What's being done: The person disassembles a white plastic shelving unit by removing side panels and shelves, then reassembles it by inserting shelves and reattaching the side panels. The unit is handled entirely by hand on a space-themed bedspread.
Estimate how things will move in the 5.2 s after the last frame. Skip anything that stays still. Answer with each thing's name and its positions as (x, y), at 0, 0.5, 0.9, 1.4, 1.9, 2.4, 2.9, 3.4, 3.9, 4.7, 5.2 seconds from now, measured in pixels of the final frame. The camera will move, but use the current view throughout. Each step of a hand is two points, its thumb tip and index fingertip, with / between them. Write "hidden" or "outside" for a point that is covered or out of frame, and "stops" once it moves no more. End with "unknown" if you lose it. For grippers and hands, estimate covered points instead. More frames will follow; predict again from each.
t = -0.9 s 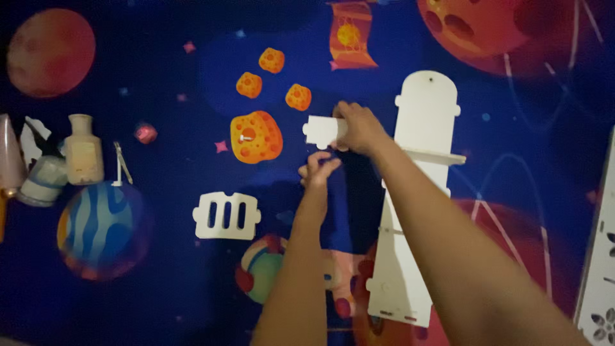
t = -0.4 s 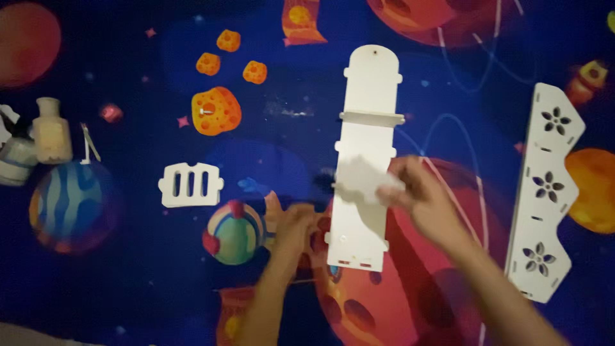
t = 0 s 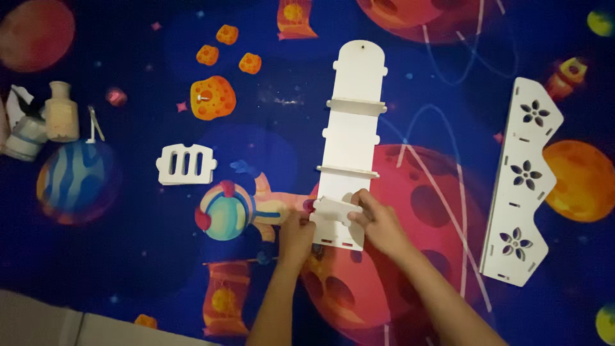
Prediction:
small white plastic shelf with tabs: (335, 211) (338, 218) (336, 219) (337, 221) (340, 215) (341, 217) (347, 209) (351, 208) (346, 209) stops
left hand: (311, 223)/(310, 218) (315, 217)/(313, 219) (322, 229)/(322, 224) (319, 216)/(329, 211) (321, 218)/(331, 209) (326, 213)/(334, 208) (335, 203)/(340, 199) (333, 203)/(340, 199) (338, 203)/(341, 194) stops
right hand: (350, 214)/(357, 206) (350, 223)/(354, 214) (349, 225)/(353, 217) (349, 226)/(349, 217) (355, 222)/(350, 207) (352, 230)/(347, 212) (362, 216)/(363, 207) (385, 193)/(382, 195) (367, 203)/(366, 206) stops

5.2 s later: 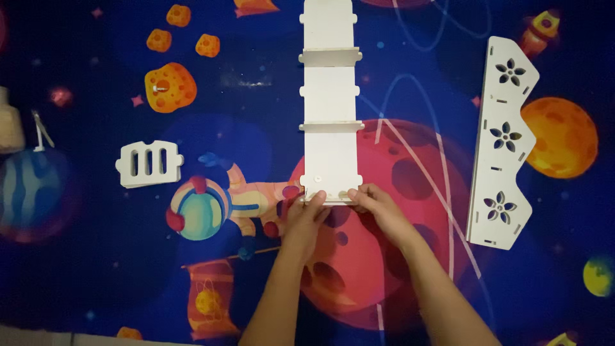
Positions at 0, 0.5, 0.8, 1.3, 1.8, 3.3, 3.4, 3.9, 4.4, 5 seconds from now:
left hand: (319, 194)/(324, 185) (292, 172)/(285, 167) (303, 142)/(289, 124) (308, 115)/(285, 120) (302, 43)/(294, 77) (303, 48)/(306, 69) (299, 48)/(306, 67) (305, 50)/(304, 74) (307, 51)/(307, 73) (321, 95)/(313, 73)
right hand: (353, 192)/(352, 198) (384, 157)/(382, 147) (363, 131)/(364, 119) (371, 101)/(372, 104) (342, 38)/(340, 65) (342, 47)/(334, 66) (341, 47)/(334, 66) (342, 54)/(339, 72) (343, 43)/(335, 63) (509, 144)/(528, 152)

